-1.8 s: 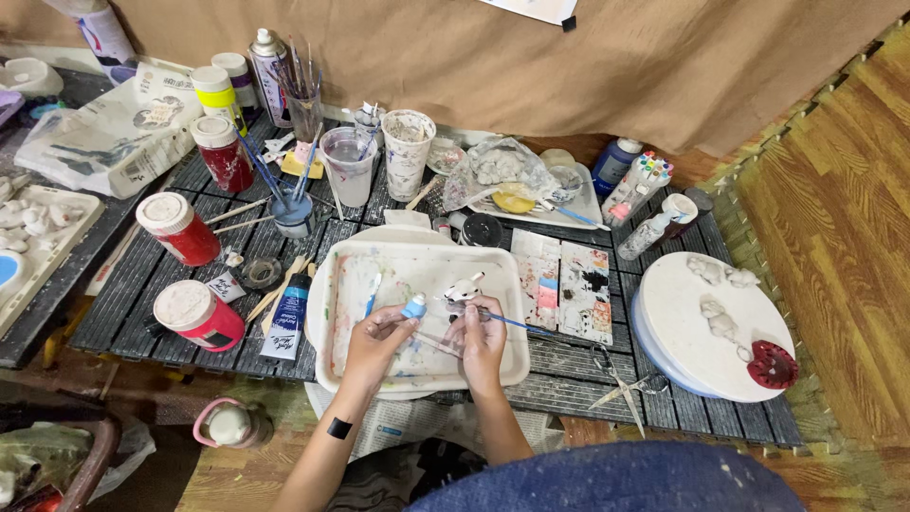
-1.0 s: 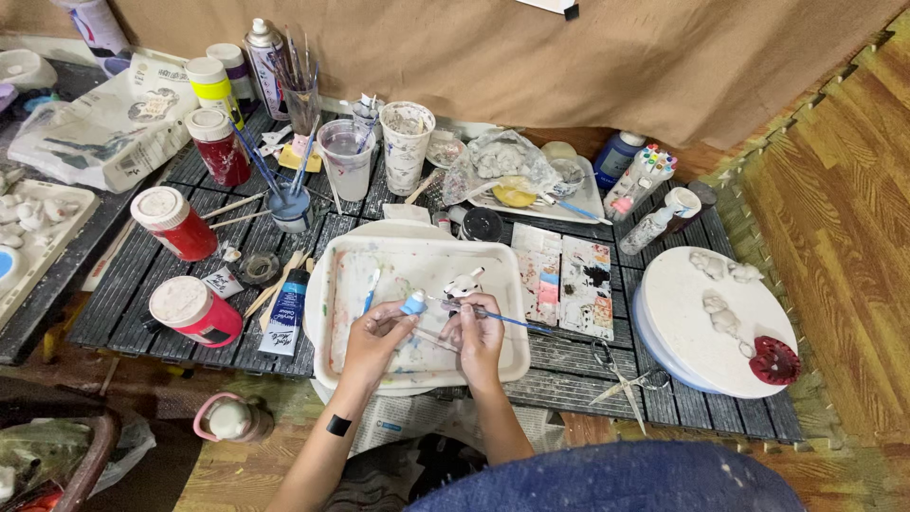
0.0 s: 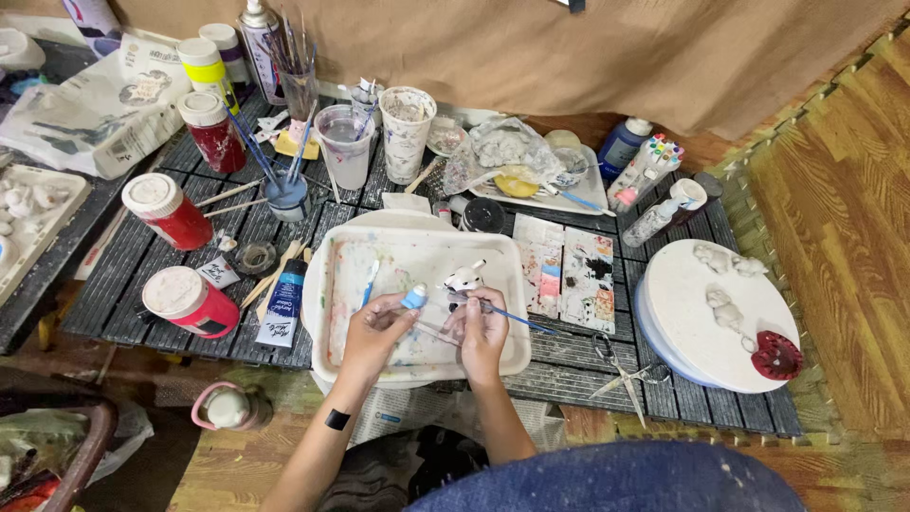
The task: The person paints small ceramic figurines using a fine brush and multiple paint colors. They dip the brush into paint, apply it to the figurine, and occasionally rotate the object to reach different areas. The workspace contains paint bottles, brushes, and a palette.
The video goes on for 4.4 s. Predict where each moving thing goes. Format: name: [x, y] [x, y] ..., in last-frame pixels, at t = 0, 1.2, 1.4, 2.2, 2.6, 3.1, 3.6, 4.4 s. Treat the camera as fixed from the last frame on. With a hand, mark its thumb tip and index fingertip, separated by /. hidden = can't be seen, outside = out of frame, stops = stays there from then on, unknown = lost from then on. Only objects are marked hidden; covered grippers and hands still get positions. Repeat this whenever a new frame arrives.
small blue and white figurine: [414, 297] [417, 300] [417, 300] [415, 300] [398, 302] [389, 312] [383, 313] [334, 307]
fine blue paintbrush: [509, 316] [501, 323] [500, 322] [507, 319] [519, 325] [506, 324] [507, 323] [466, 339]
left hand: [414, 316]/[412, 300] [419, 319]/[412, 298] [419, 319]/[412, 298] [417, 319]/[411, 299] [402, 321]/[384, 297] [388, 323]/[373, 306] [388, 325]/[370, 303] [333, 322]/[333, 302]
right hand: [471, 300]/[469, 296] [462, 305]/[466, 305] [462, 305]/[465, 306] [471, 303]/[472, 303] [491, 303]/[493, 298] [472, 306]/[477, 303] [467, 304]/[472, 303] [449, 311]/[439, 303]

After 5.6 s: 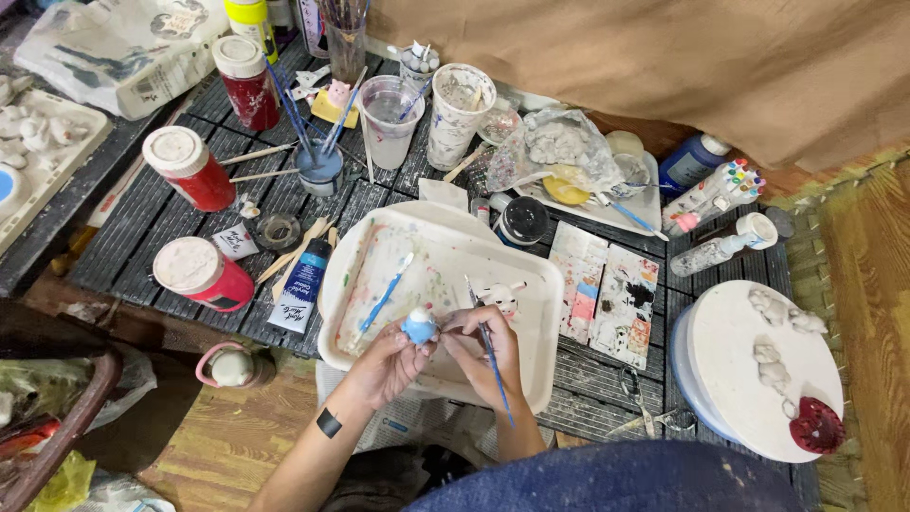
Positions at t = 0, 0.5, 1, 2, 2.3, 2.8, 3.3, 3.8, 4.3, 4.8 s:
small blue and white figurine: [419, 327] [430, 337] [428, 338] [425, 343] stops
fine blue paintbrush: [491, 353] [541, 338] [531, 352] [560, 353] [520, 330] [512, 332] [515, 335] [516, 336] [525, 349] [527, 351]
left hand: [403, 335]/[429, 318] [415, 344]/[439, 334] [411, 345]/[438, 338] [403, 346]/[433, 348] [397, 347]/[427, 346] [397, 348]/[433, 350] stops
right hand: [445, 338]/[467, 329] [497, 313]/[519, 310] [487, 325]/[507, 319] [533, 341]/[515, 326] [496, 338]/[491, 329] [480, 336]/[480, 330] [482, 337]/[483, 329] [486, 340]/[485, 333] stops

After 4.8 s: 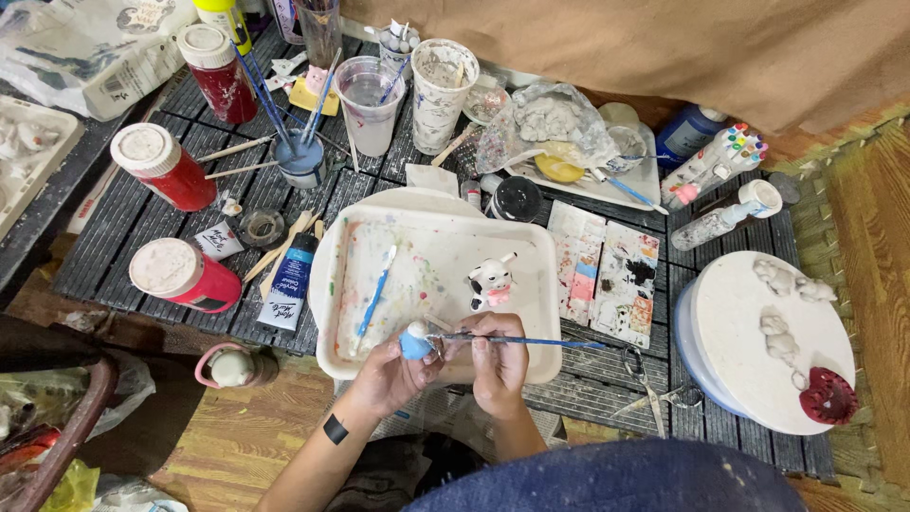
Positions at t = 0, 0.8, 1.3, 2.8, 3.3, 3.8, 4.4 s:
small blue and white figurine: [415, 341] [418, 344] [456, 342] [594, 294] [621, 286] [625, 298] [633, 296]
fine blue paintbrush: [520, 340] [495, 361] [572, 358] [677, 310] [710, 326] [710, 332] [713, 321]
left hand: [395, 340]/[431, 339] [398, 347]/[430, 334] [455, 363]/[454, 331] [440, 345]/[435, 321] [481, 349]/[480, 291] [492, 322]/[498, 263] [466, 344]/[467, 295]
right hand: [478, 338]/[480, 329] [447, 361]/[460, 342] [521, 336]/[543, 331] [626, 276]/[645, 275] [662, 277]/[681, 280] [662, 286]/[682, 290] [670, 277]/[686, 282]

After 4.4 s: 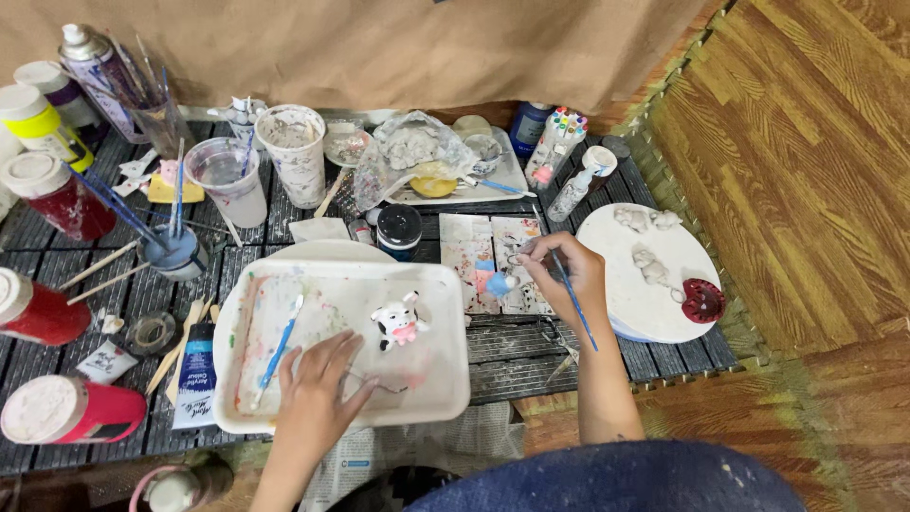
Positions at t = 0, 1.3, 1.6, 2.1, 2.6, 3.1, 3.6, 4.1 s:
small blue and white figurine: [500, 284] [556, 190] [561, 184] [537, 184] [534, 185] [550, 198] [553, 204] [553, 205]
fine blue paintbrush: [567, 282] [608, 204] [610, 201] [579, 189] [587, 193] [597, 192] [591, 195] [593, 199]
left hand: [373, 385]/[357, 339] [477, 206]/[463, 204] [492, 196]/[491, 191] [540, 164]/[542, 156] [542, 167]/[542, 161] [554, 179]/[553, 176] [554, 185]/[552, 182] [555, 189]/[552, 187]
right hand: [523, 257]/[536, 257] [575, 171]/[589, 172] [578, 170]/[591, 170] [549, 169]/[562, 166] [554, 167]/[568, 165] [579, 172]/[591, 166] [573, 178]/[585, 169] [576, 183]/[588, 174]

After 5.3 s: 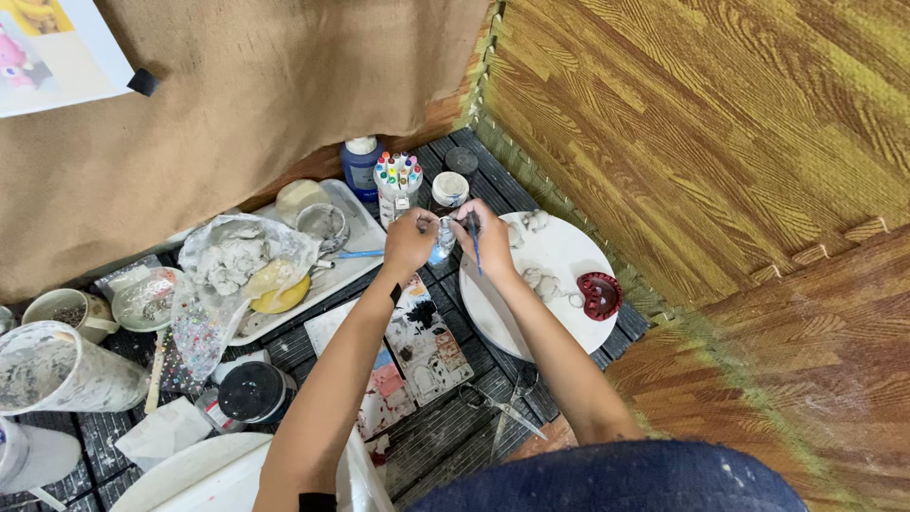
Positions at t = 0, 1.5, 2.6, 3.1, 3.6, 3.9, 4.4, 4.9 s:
fine blue paintbrush: [475, 239] [479, 237] [479, 235] [480, 234] [492, 245] [499, 293] [428, 453] [384, 435]
paint-stained white plastic tray: [291, 484] [291, 484] [291, 484] [291, 484] [291, 484] [291, 484] [264, 497] outside
left hand: [436, 223]/[433, 220] [441, 219]/[440, 216] [439, 220]/[437, 218] [439, 223]/[436, 217] [420, 244]/[414, 234] [338, 338]/[331, 322] outside outside
right hand: [452, 223]/[463, 216] [456, 217]/[463, 214] [456, 220]/[464, 216] [455, 219]/[462, 217] [477, 221]/[480, 213] [471, 265]/[460, 255] [396, 452]/[391, 451] [350, 453]/[342, 463]

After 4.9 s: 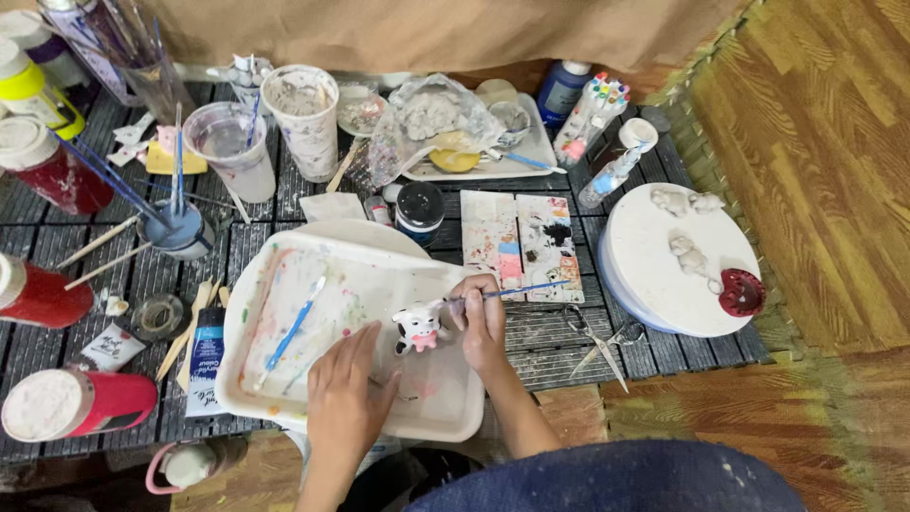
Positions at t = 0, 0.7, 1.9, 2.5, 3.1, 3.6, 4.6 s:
fine blue paintbrush: [506, 292] [499, 298] [503, 308] [503, 307] [527, 304] [529, 308] [520, 303]
left hand: [396, 375]/[372, 325] [395, 376]/[383, 326] [395, 373]/[376, 328] [392, 371]/[375, 329] [411, 373]/[380, 306] [434, 343]/[411, 278] [418, 345]/[392, 288]
right hand: [475, 291]/[463, 296] [471, 298]/[459, 305] [469, 305]/[461, 304] [479, 301]/[469, 302] [510, 294]/[498, 288] [507, 293]/[496, 287] [494, 295]/[492, 291]

